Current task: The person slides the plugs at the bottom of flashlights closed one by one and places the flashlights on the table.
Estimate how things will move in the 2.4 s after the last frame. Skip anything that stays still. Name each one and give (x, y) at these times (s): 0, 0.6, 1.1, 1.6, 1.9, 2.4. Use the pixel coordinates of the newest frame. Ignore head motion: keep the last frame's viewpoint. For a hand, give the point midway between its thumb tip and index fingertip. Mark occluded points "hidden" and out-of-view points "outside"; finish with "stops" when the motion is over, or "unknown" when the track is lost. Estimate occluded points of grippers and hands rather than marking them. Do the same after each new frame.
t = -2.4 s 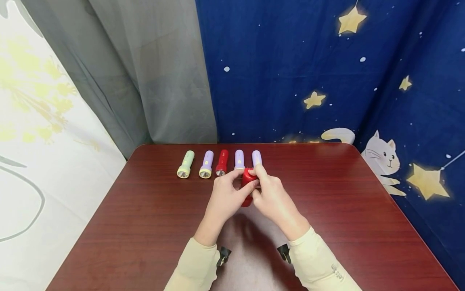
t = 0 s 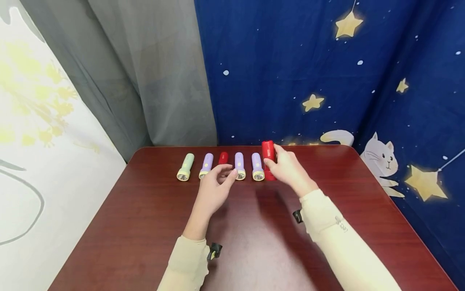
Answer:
right hand: (264, 152) (271, 160) (270, 162) (272, 163) stops

